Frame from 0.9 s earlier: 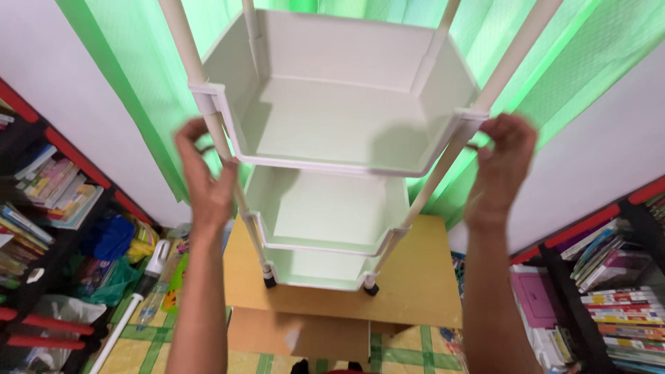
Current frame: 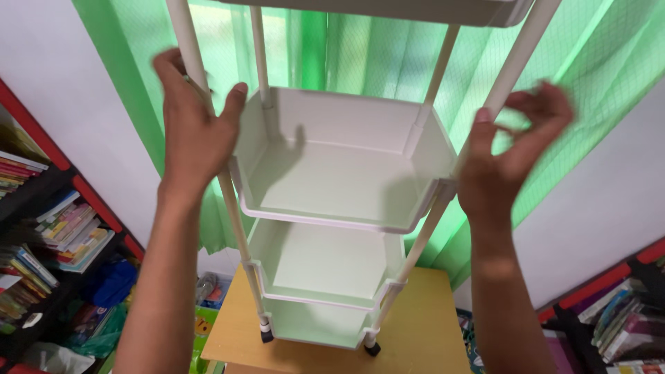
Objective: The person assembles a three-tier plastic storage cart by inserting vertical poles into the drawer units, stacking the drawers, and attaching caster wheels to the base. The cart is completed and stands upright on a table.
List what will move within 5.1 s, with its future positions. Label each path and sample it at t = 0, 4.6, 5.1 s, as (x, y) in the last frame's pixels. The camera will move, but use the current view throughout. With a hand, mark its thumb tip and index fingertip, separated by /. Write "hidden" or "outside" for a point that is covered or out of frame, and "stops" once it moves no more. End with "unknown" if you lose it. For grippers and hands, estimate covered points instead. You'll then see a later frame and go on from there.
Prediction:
white tiered plastic storage cart: (330, 213) (304, 230) (297, 248)
left hand: (229, 86)/(188, 59) outside/(150, 31) (147, 56)/(159, 112)
right hand: (485, 115)/(530, 86) outside/(501, 40) (501, 108)/(439, 185)

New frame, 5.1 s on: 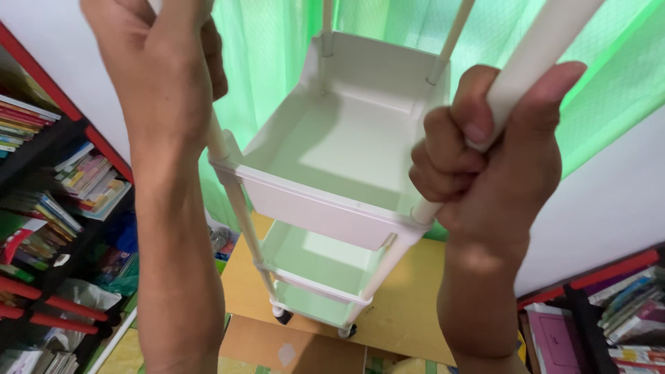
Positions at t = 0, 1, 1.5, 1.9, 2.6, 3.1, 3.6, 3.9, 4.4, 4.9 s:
white tiered plastic storage cart: (324, 208) (329, 214) (330, 197) (329, 202) (318, 205) (350, 198) (351, 200) (356, 205) (357, 194) (366, 179)
left hand: outside/(195, 44) (269, 213)/(260, 227) (280, 210)/(264, 207) (275, 260)/(262, 240) (279, 243)/(281, 242) (294, 292)/(290, 263) (288, 255)/(284, 266) (286, 256)/(286, 262) (290, 262)/(289, 271) (268, 212)/(239, 183)
right hand: (590, 68)/(493, 154) (368, 269)/(383, 288) (363, 261)/(373, 257) (336, 298)/(339, 294) (329, 293)/(330, 289) (404, 273)/(430, 268) (401, 275)/(403, 273) (404, 277)/(409, 274) (399, 270)/(400, 276) (469, 231)/(487, 213)

